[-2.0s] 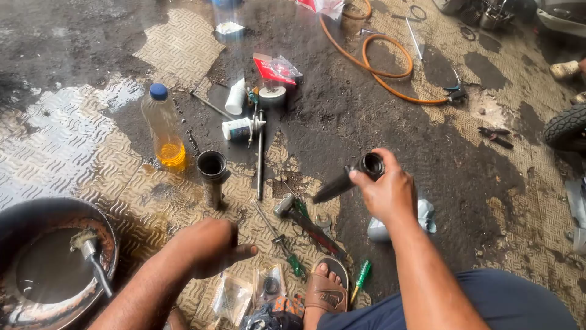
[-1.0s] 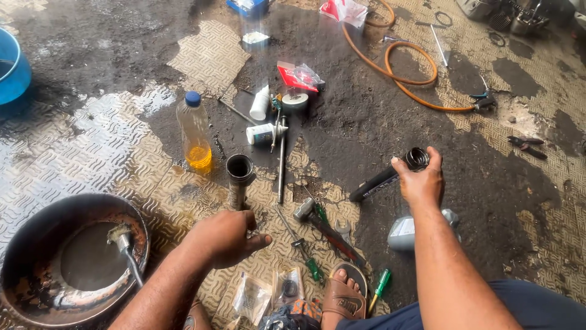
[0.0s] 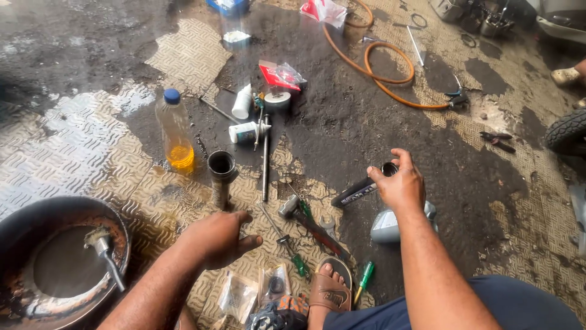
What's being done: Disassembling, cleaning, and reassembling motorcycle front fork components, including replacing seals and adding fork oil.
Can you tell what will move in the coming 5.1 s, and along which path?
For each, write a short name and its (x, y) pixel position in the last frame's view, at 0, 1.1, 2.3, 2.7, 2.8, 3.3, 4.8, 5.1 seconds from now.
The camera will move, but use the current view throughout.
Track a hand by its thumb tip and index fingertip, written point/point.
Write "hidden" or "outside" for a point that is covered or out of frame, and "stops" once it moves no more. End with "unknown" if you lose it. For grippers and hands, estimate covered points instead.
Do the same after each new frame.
black fork outer tube: (363, 187) hidden (344, 205) stops
left hand: (261, 243)/(245, 219) outside/(213, 309) outside (195, 258)/(185, 235) (193, 261)/(176, 252) (215, 277)/(200, 260) (230, 304)/(231, 290) outside/(240, 307)

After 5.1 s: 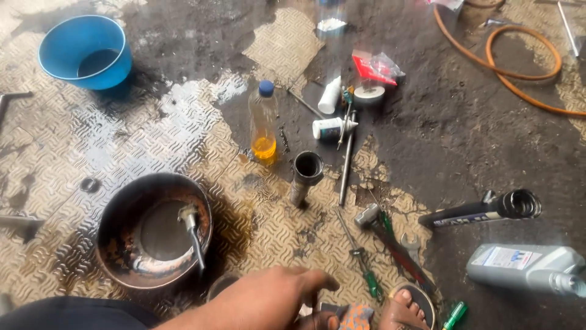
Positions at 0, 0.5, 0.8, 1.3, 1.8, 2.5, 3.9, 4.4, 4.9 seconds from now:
grey Bosch oil bottle: (525, 269) (525, 269) (525, 269) (525, 269) (525, 269) (525, 269) (559, 249) (496, 226) (325, 166)
new black fork seal: hidden hidden hidden (371, 253) (393, 228) (357, 253) (334, 209) hidden hidden
clear plastic seal packet: hidden hidden hidden (372, 260) (397, 232) hidden hidden hidden hidden
left hand: (328, 317)/(332, 286) (312, 323)/(327, 289) (291, 312)/(310, 290) (366, 218)/(366, 208) (377, 275)/(380, 261) (357, 264)/(339, 259) (344, 220)/(350, 200) (345, 207)/(346, 209) (311, 214)/(315, 177)

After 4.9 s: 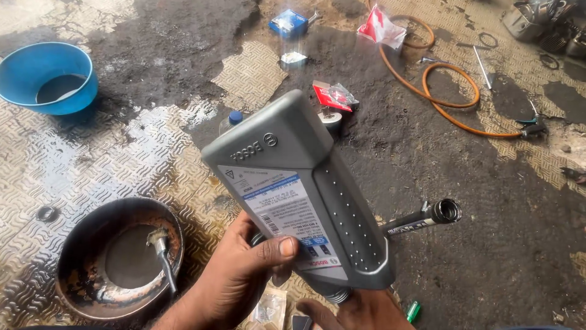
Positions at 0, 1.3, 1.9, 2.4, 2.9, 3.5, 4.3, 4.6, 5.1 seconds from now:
grey fork outer tube: (282, 203) (282, 203) (282, 203) (282, 203) (282, 203) (256, 196) (314, 251) (267, 254) (264, 263)
grey Bosch oil bottle: (300, 197) (294, 190) (300, 200) (395, 235) (451, 270) (476, 285) outside stops
left hand: (290, 241)/(291, 207) (279, 220)/(283, 204) (285, 221)/(292, 211) (326, 251)/(332, 273) (285, 224)/(254, 196) (277, 205)/(263, 181) (327, 262)/(319, 221) (327, 256)/(318, 234) (325, 268)/(320, 246)
right hand: (315, 328)/(323, 280) (304, 296)/(311, 253) (298, 316)/(303, 265) outside/(423, 292) unknown

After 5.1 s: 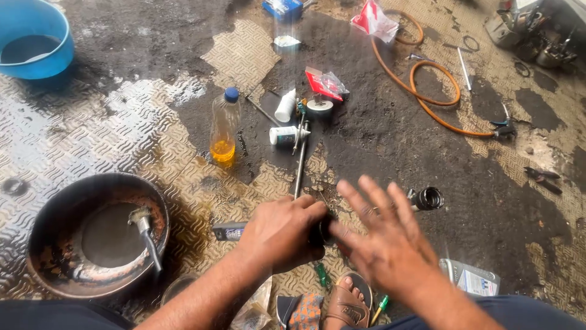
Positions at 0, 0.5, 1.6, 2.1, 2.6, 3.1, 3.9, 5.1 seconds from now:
grey fork outer tube: (275, 231) (278, 227) (310, 220) (317, 220) (311, 220) (305, 219) (306, 244) (319, 253)
new black fork seal: hidden hidden hidden hidden (284, 210) (270, 203) hidden (329, 213)
left hand: (320, 245)/(317, 225) (318, 246)/(317, 221) (320, 242)/(309, 201) (314, 231)/(297, 177) (284, 174)/(291, 187) (271, 190)/(284, 181) (299, 180)/(285, 189) (326, 218)/(331, 237)
right hand: (346, 256)/(331, 231) (346, 263)/(327, 229) (334, 236)/(338, 198) (326, 232)/(335, 192) (330, 223)/(331, 213) (313, 219)/(317, 177) (307, 264)/(304, 209) (328, 243)/(325, 222)

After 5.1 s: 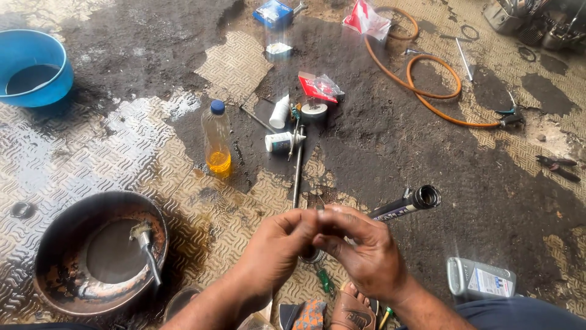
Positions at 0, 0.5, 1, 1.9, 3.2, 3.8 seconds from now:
new black fork seal: (320, 215) (322, 220) (317, 232) (310, 249) (312, 249) (310, 259)
left hand: (317, 220)/(324, 238) (321, 224)/(325, 233) (331, 237)/(332, 237) (311, 279)/(314, 232) (312, 272)/(311, 236) (299, 248)/(311, 237)
right hand: (321, 245)/(316, 224) (324, 248)/(336, 195) (321, 249)/(323, 211) (304, 272)/(307, 234) (297, 251)/(298, 232) (318, 253)/(303, 243)

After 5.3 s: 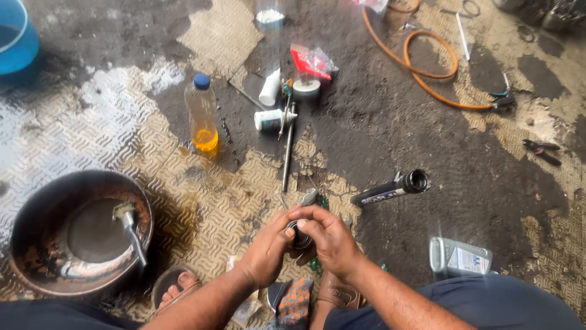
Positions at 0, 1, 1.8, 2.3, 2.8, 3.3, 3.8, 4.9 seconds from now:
grey fork outer tube: (300, 240) (300, 237) (300, 232) (299, 231) (286, 221) (285, 219) (281, 216) (283, 211)
new black fork seal: (299, 234) (300, 230) (300, 225) (298, 223) (287, 217) (286, 216) (282, 212) (283, 208)
worn dark seal ring: hidden hidden hidden hidden hidden hidden (301, 231) (286, 203)
left hand: (289, 230)/(300, 210) (299, 234)/(300, 203) (298, 231)/(299, 200) (297, 226)/(302, 204) (309, 235)/(295, 195) (306, 231)/(288, 201) (301, 227)/(286, 200) (301, 224)/(286, 198)
right hand: (303, 221)/(293, 220) (303, 243)/(299, 221) (302, 239)/(294, 214) (307, 231)/(294, 211) (358, 194)/(355, 192) (300, 243)/(304, 227) (298, 235)/(304, 229) (297, 205)/(291, 191)

